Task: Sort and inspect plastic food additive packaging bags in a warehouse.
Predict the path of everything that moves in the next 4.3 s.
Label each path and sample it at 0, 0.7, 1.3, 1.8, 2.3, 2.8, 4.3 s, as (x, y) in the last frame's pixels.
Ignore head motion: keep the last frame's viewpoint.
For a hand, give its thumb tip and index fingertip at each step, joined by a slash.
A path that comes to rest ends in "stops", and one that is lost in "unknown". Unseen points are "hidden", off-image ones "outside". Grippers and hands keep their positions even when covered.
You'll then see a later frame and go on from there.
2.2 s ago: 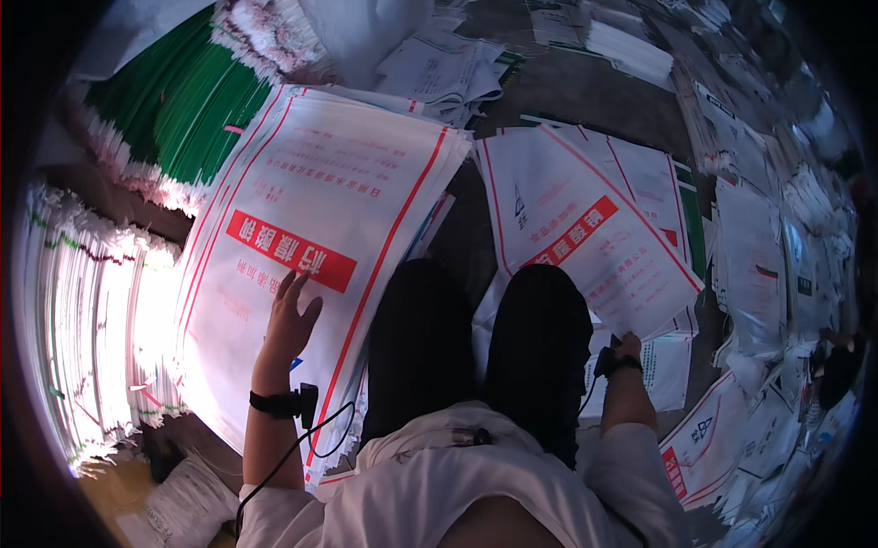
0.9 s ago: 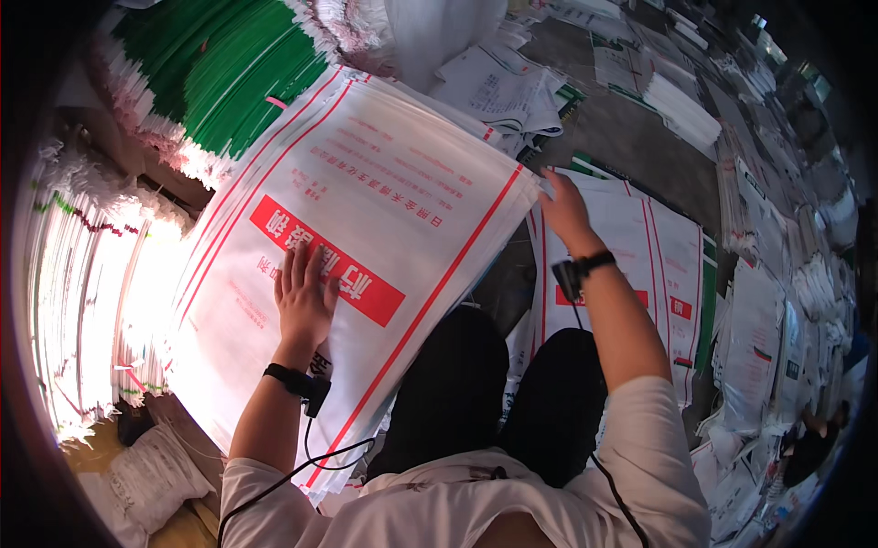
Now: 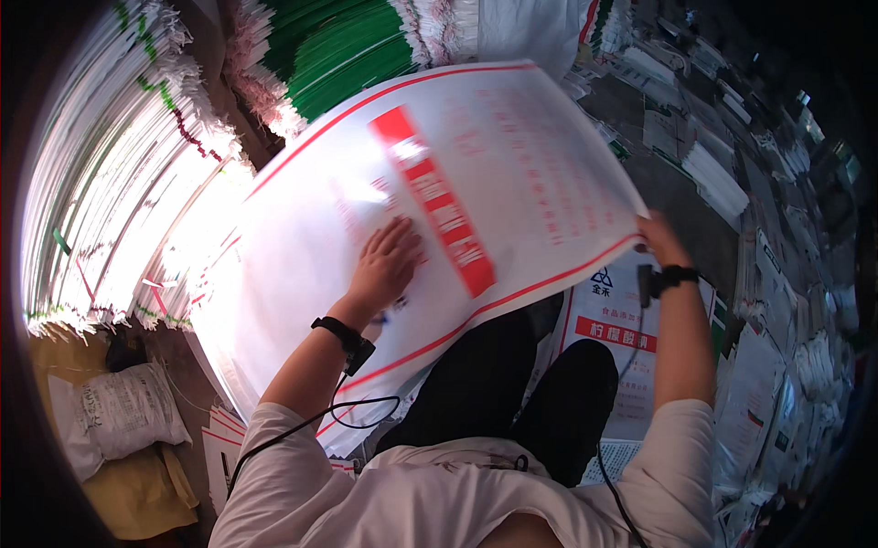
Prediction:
white bag with red label: (418, 212) (717, 349) (657, 323) (627, 306) stops
left hand: (416, 261)/(424, 237) (417, 266)/(422, 241) (424, 267)/(429, 242) (419, 271)/(426, 244) (428, 276)/(434, 249) (420, 272)/(418, 246) (465, 276)/(454, 240)
right hand: (644, 221)/(638, 222) (618, 427)/(619, 428) (595, 426)/(598, 428) (630, 401)/(630, 398) (574, 225)/(585, 212) (512, 251)/(509, 250) (501, 254)/(518, 191)

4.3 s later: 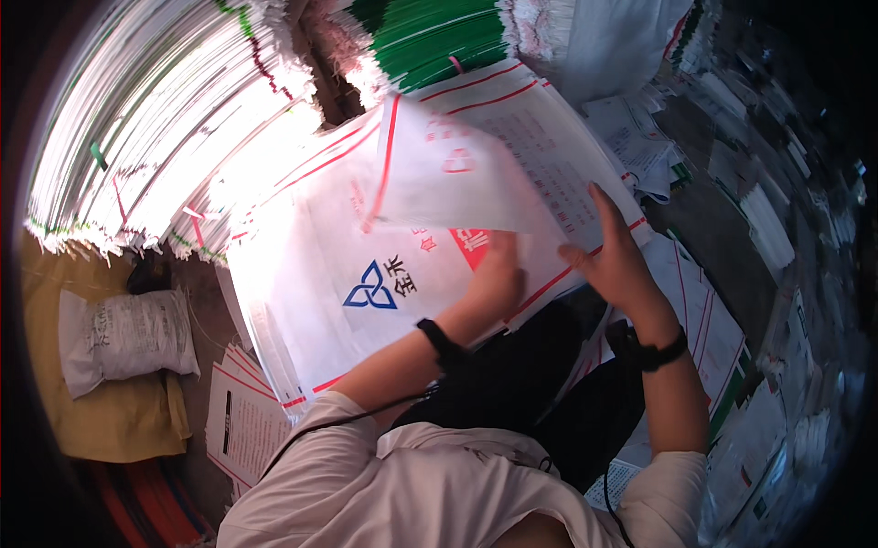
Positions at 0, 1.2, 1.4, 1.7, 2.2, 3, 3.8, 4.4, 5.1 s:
white bag with red label: (439, 219) (612, 251) (598, 281) (586, 309) (572, 318) (581, 316) (579, 311) (575, 314) (571, 306)
left hand: (520, 263)/(515, 226) (450, 205)/(415, 178) (442, 207)/(419, 187) (442, 204)/(435, 183) (423, 220)/(425, 207) (511, 371)/(513, 333) (502, 349)/(516, 306) (494, 341)/(511, 308) (407, 249)/(415, 233)
right hand: (566, 250)/(594, 189) (769, 350)/(755, 339) (732, 398)/(726, 387) (700, 422)/(695, 414) (713, 396)/(729, 379) (544, 338)/(531, 328) (531, 330)/(522, 312) (508, 332)/(513, 306) (538, 340)/(541, 338)

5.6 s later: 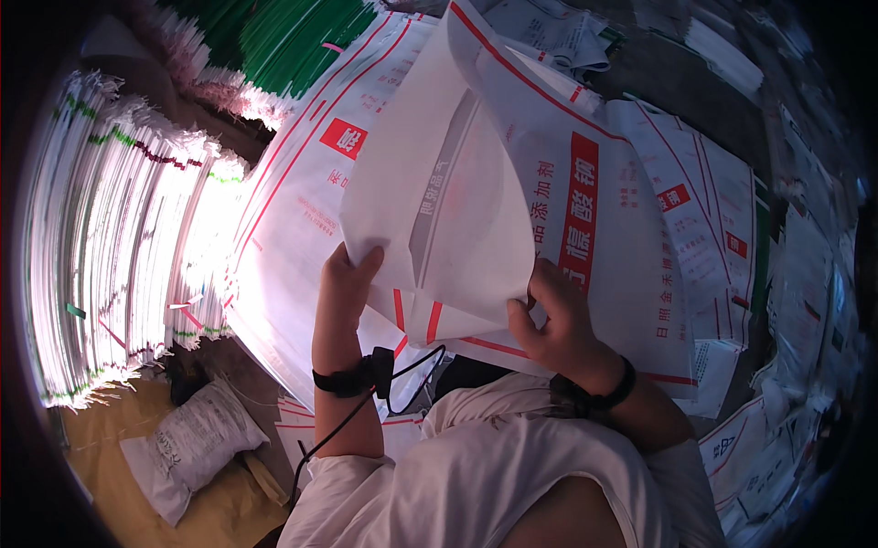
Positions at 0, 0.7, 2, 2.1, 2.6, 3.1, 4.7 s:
white bag with red label: (556, 219) (564, 219) (588, 237) (590, 238) (589, 224) (643, 283) outside
left hand: (381, 257)/(372, 245) (425, 247)/(420, 237) (517, 337)/(552, 289) (508, 329)/(538, 283) (333, 233)/(339, 221) (338, 234)/(349, 201) (675, 107)/(672, 108)
right hand: (515, 302)/(523, 294) (457, 323)/(431, 295) (537, 284)/(526, 244) (553, 269)/(531, 243) (703, 269)/(698, 269) (686, 320)/(676, 323) outside

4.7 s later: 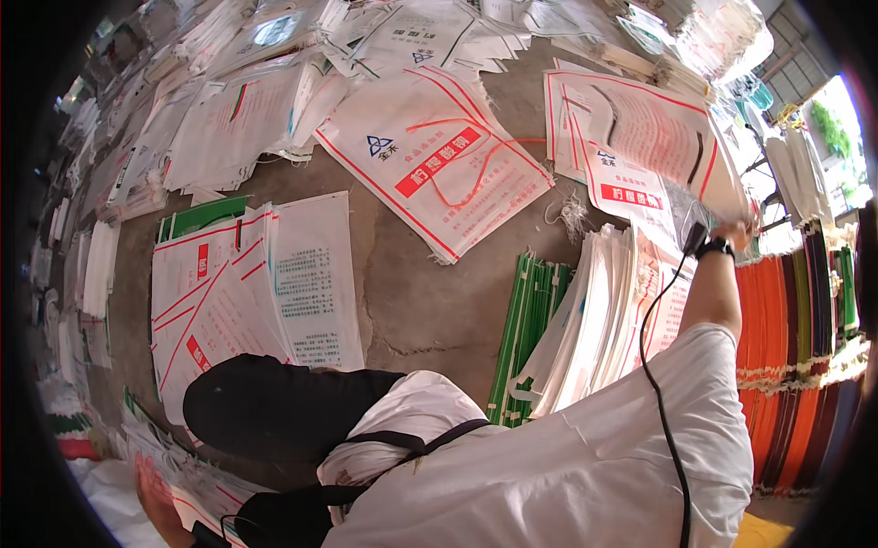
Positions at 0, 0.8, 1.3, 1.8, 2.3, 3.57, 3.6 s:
white bag with red label: (652, 144) (610, 160) hidden hidden hidden hidden hidden
left hand: (136, 473)/(136, 457) (189, 538)/(182, 523) outside outside outside outside outside
right hand: (731, 217)/(735, 213) (538, 206)/(540, 197) (209, 411)/(205, 418) outside outside (203, 517)/(197, 511) (188, 498)/(186, 494)

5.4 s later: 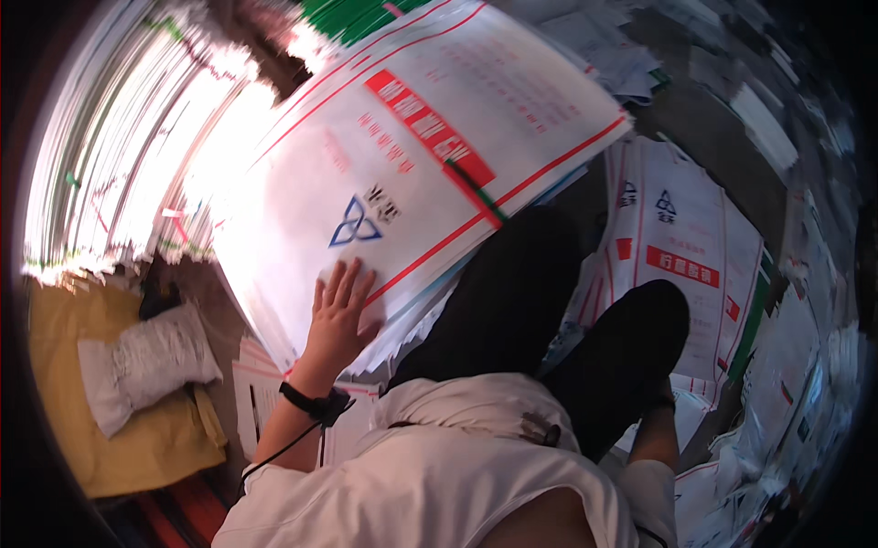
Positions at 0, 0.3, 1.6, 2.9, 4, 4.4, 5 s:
white bag with red label: (682, 260) (662, 269) (662, 269) (662, 269) (662, 269) (662, 269) hidden
white bag with red label and green tape: (414, 141) (414, 141) (403, 144) (365, 70) (500, 159) (718, 188) (663, 280)
right hand: (644, 368)/(648, 368) (721, 311)/(718, 307) (448, 286)/(432, 258) (623, 77)/(619, 73) (718, 210)/(711, 206) (736, 357)/(739, 353) (643, 391)/(652, 405)

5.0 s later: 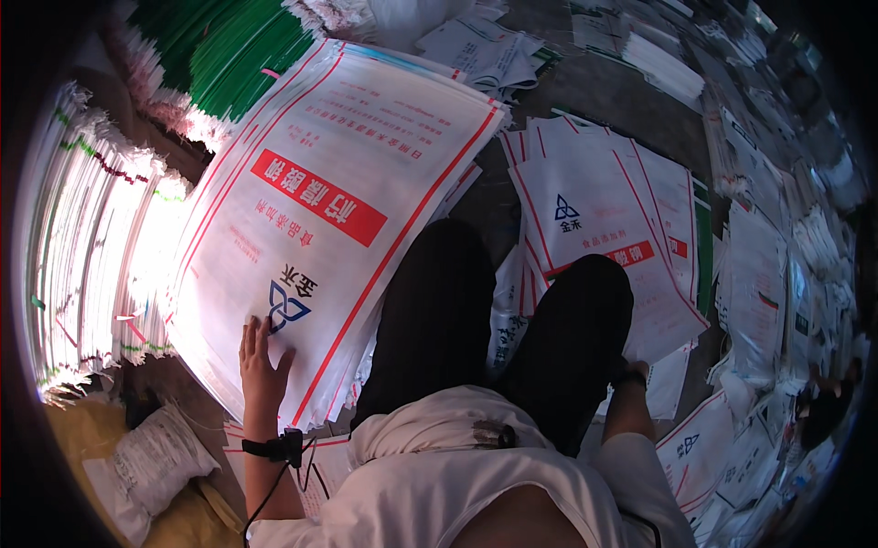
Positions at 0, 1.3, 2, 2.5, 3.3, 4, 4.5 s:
white bag with red label and green tape: (601, 247) (538, 249) (538, 249) (538, 249) (538, 249) (538, 249) hidden
white bag with red label: (309, 208) (308, 212) (325, 197) (311, 232) (426, 184) (647, 210) (607, 227)
left hand: (285, 354)/(266, 320) (250, 374)/(256, 365) (279, 377)/(305, 368) (321, 398)/(314, 347) (302, 347)/(319, 340) (321, 353)/(310, 317) (327, 360)/(310, 323)
right hand: (615, 357)/(631, 368) (378, 334)/(343, 305) (339, 251)/(347, 247) (328, 387)/(308, 383) (627, 149)/(621, 147) (650, 345)/(658, 343) (645, 352)/(647, 344)

